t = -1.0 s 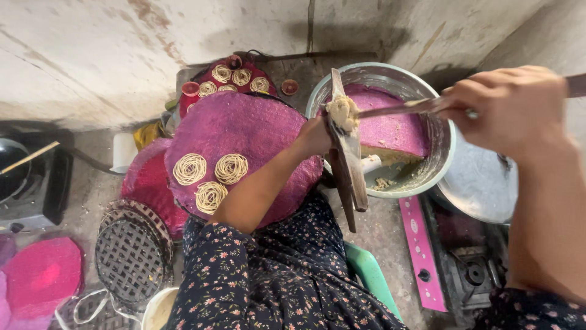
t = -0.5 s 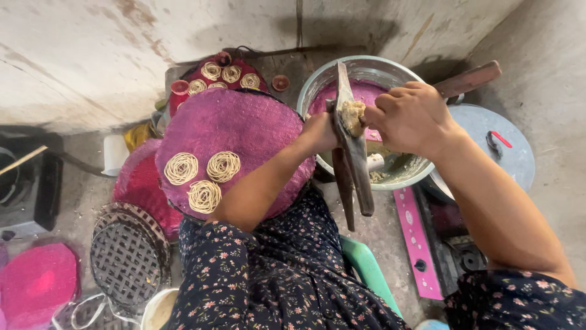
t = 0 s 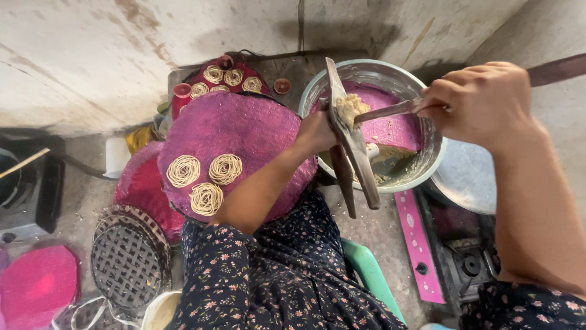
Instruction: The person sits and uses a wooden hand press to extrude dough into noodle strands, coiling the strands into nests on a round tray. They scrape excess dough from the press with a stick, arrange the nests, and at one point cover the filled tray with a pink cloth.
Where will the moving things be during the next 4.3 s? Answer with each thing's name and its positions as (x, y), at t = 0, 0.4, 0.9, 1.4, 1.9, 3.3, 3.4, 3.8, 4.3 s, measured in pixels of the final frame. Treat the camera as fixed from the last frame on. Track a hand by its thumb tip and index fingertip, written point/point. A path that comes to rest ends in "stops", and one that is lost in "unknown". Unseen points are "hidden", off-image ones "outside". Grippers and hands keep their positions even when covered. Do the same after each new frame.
wooden noodle press barrel with handles: (349, 128) (345, 129) (352, 135) (335, 123) (348, 138) (352, 126) (355, 121) (313, 110) (249, 155)
wooden press plunger with white piston: (341, 163) (337, 166) (337, 168) (346, 167) (337, 177) (348, 163) (349, 161) (338, 160) (322, 195)
flat wooden dough stick: (472, 92) (457, 95) (460, 99) (465, 100) (426, 107) (412, 128) (407, 139) (423, 151) (352, 186)
left hand: (347, 135)/(339, 126) (344, 138)/(335, 130) (346, 139)/(338, 132) (336, 127)/(332, 116) (345, 144)/(336, 136) (346, 130)/(340, 119) (348, 127)/(342, 119) (320, 111)/(321, 109) (266, 180)/(270, 133)
right hand: (419, 106)/(430, 102) (407, 109)/(412, 105) (402, 119)/(409, 113) (430, 104)/(444, 100) (374, 133)/(380, 126) (396, 129)/(407, 128) (391, 131)/(403, 129) (403, 146)/(411, 145) (355, 199)/(292, 187)

